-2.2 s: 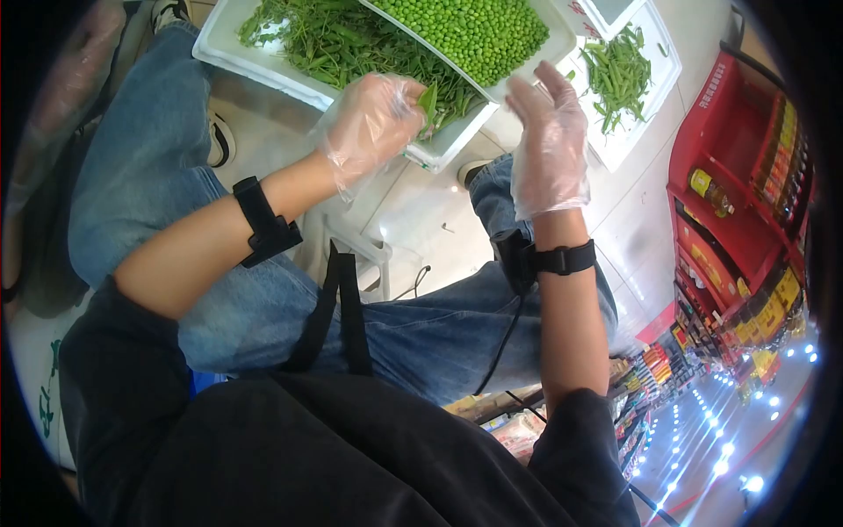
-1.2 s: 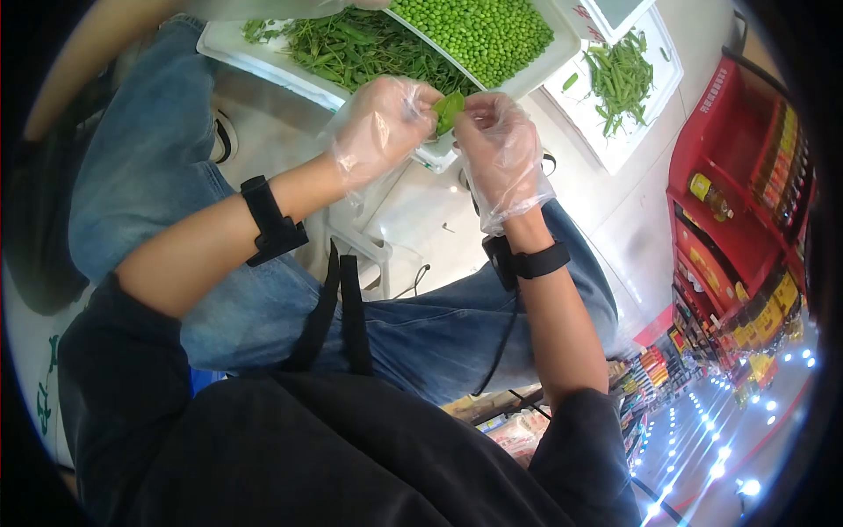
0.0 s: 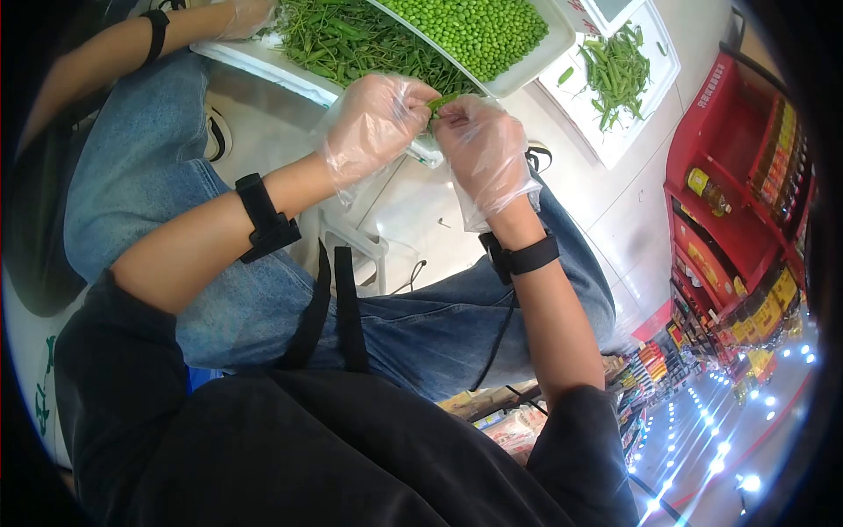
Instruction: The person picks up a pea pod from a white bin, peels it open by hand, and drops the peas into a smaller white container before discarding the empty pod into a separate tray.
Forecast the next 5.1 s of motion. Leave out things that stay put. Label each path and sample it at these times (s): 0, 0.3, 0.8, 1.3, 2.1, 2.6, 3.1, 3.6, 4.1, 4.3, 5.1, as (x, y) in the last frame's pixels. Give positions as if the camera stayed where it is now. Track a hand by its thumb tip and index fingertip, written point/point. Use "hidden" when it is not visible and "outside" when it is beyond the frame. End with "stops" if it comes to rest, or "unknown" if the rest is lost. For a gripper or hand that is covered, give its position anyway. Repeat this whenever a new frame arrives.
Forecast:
left hand: (428, 110)/(430, 97) (425, 112)/(431, 104) (426, 111)/(432, 102) (429, 110)/(434, 101) (427, 104)/(429, 92) (429, 97)/(427, 91) (432, 89)/(430, 84) (404, 36)/(408, 35) (407, 34)/(409, 34) (401, 99)/(392, 94) (430, 212)/(413, 193)
right hand: (447, 121)/(449, 117) (444, 129)/(448, 124) (442, 130)/(447, 124) (454, 118)/(458, 115) (550, 77)/(554, 63) (451, 118)/(437, 120) (496, 109)/(481, 108) (412, 113)/(415, 118) (429, 116)/(426, 109) (413, 107)/(413, 103) (433, 76)/(428, 82)

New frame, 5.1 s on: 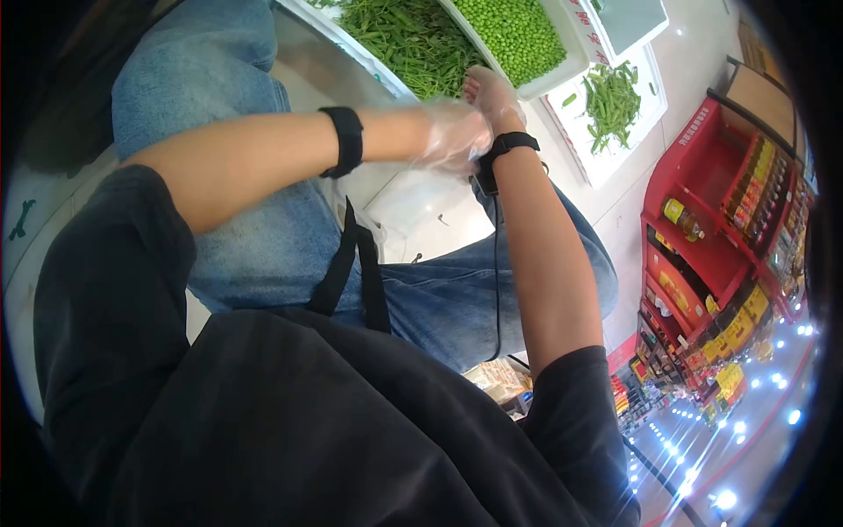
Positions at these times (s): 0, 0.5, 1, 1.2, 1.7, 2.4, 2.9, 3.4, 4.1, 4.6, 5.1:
green pea pod: hidden hidden hidden hidden hidden hidden hidden hidden (518, 89) (514, 60) (526, 63)
left hand: (475, 166)/(461, 150) (447, 64)/(448, 67) (453, 58)/(449, 57) (457, 51)/(446, 50) (461, 74)/(450, 70) (419, 120)/(421, 101) (459, 170)/(455, 138) (477, 179)/(472, 143) (510, 102)/(503, 94) (512, 71)/(509, 70) (523, 68)/(517, 66)
right hand: (476, 71)/(471, 75) (450, 112)/(447, 110) (440, 97)/(438, 96) (448, 98)/(447, 96) (489, 94)/(497, 95) (499, 138)/(508, 134) (530, 173)/(530, 153) (494, 170)/(492, 165) (522, 103)/(518, 101) (528, 67)/(514, 73) (540, 68)/(530, 74)

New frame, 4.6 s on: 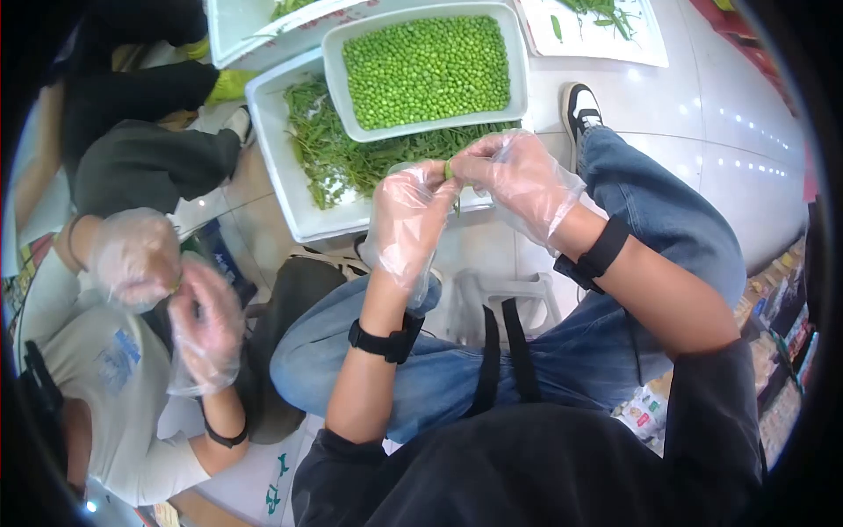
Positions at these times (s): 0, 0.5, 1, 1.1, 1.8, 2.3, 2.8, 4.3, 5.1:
green pea pod: (448, 170) (455, 167) (459, 172) (468, 173) (469, 174) (468, 164) (470, 177) (463, 176) (461, 176)
right hand: (460, 169)/(462, 178) (463, 167)/(468, 173) (468, 172)/(467, 174) (477, 173)/(475, 174) (478, 164)/(479, 167) (479, 162)/(475, 158) (479, 169)/(478, 175) (472, 175)/(474, 174) (472, 179)/(474, 177)

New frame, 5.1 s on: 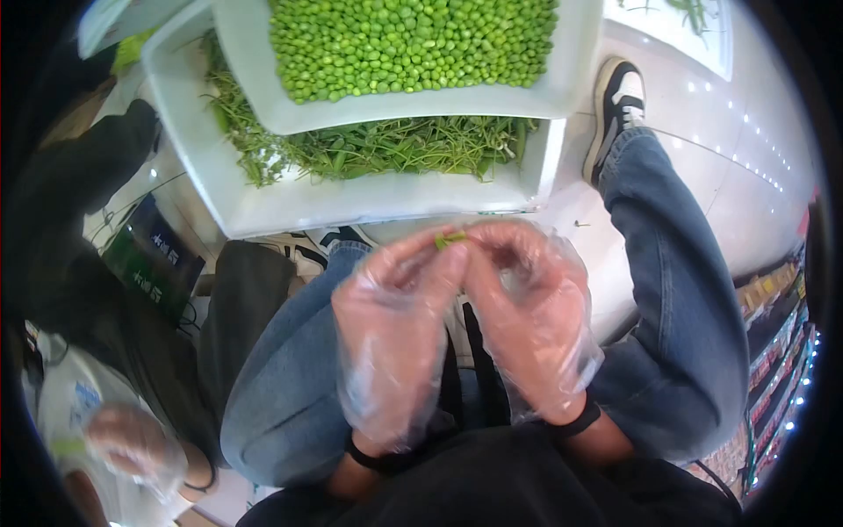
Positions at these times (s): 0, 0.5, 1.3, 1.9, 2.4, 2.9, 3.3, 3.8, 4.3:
green pea pod: (449, 240) hidden hidden hidden hidden (502, 366) (502, 322) (485, 336) (448, 403)
left hand: (462, 256)/(450, 233) (524, 418)/(518, 378) (342, 433)/(330, 391) (550, 339)/(551, 305) (552, 256)/(544, 239) (483, 383)/(529, 352) (481, 331)/(499, 317) (458, 330)/(496, 301) (403, 369)/(471, 339)
right hand: (468, 253)/(471, 241) (532, 428)/(544, 399) (327, 427)/(350, 391) (522, 324)/(545, 291) (561, 353)/(564, 332) (520, 379)/(510, 330) (498, 348)/(520, 289) (446, 369)/(488, 321) (475, 450)/(440, 476)

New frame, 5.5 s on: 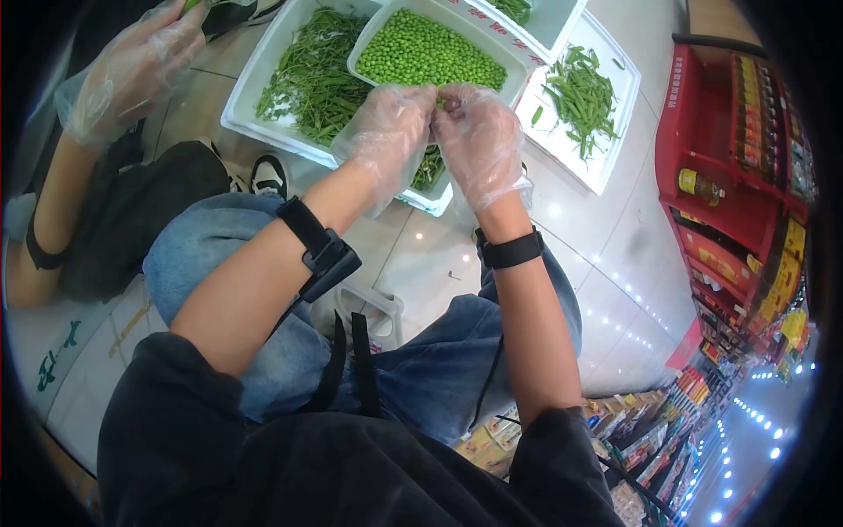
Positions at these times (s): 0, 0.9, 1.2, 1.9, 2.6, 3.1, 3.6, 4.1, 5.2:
left hand: (434, 91)/(447, 105) (444, 79)/(457, 96) (441, 79)/(452, 97) (431, 82)/(429, 110) (434, 84)/(442, 98) (439, 80)/(435, 82) (520, 181)/(497, 171) (379, 131)/(369, 117) (402, 120)/(400, 109)
right hand: (443, 113)/(444, 99) (497, 76)/(496, 74) (491, 98)/(486, 91) (450, 115)/(452, 114) (426, 137)/(422, 141) (496, 142)/(486, 148) (393, 165)/(392, 164) (377, 145)/(380, 141) (413, 143)/(418, 145)

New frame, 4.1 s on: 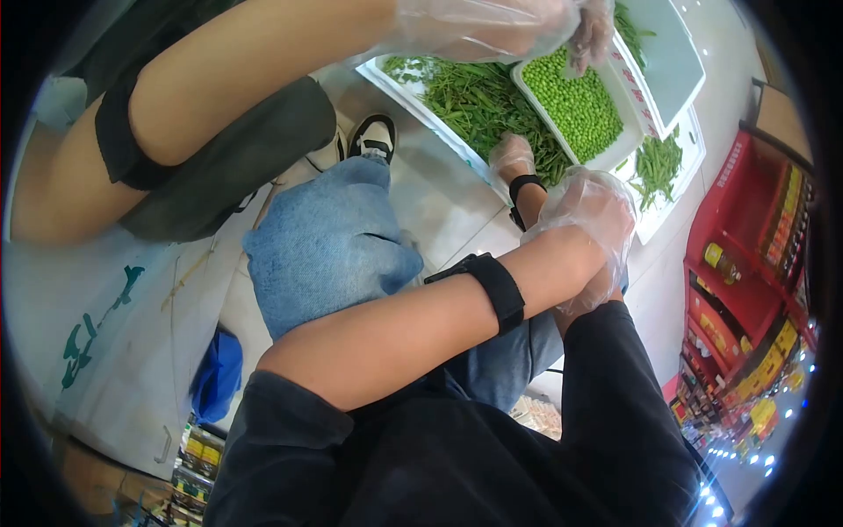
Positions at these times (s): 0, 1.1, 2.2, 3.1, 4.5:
green pea pod: hidden (557, 158) (594, 174) (623, 189) (634, 188)
left hand: (587, 176)/(576, 156) (584, 164)/(578, 148) (608, 178)/(594, 159) (639, 182)/(628, 172) (624, 192)/(619, 181)
right hand: (498, 148)/(499, 143) (554, 169)/(551, 169) (589, 180)/(579, 177) (623, 196)/(617, 194) (639, 199)/(638, 205)

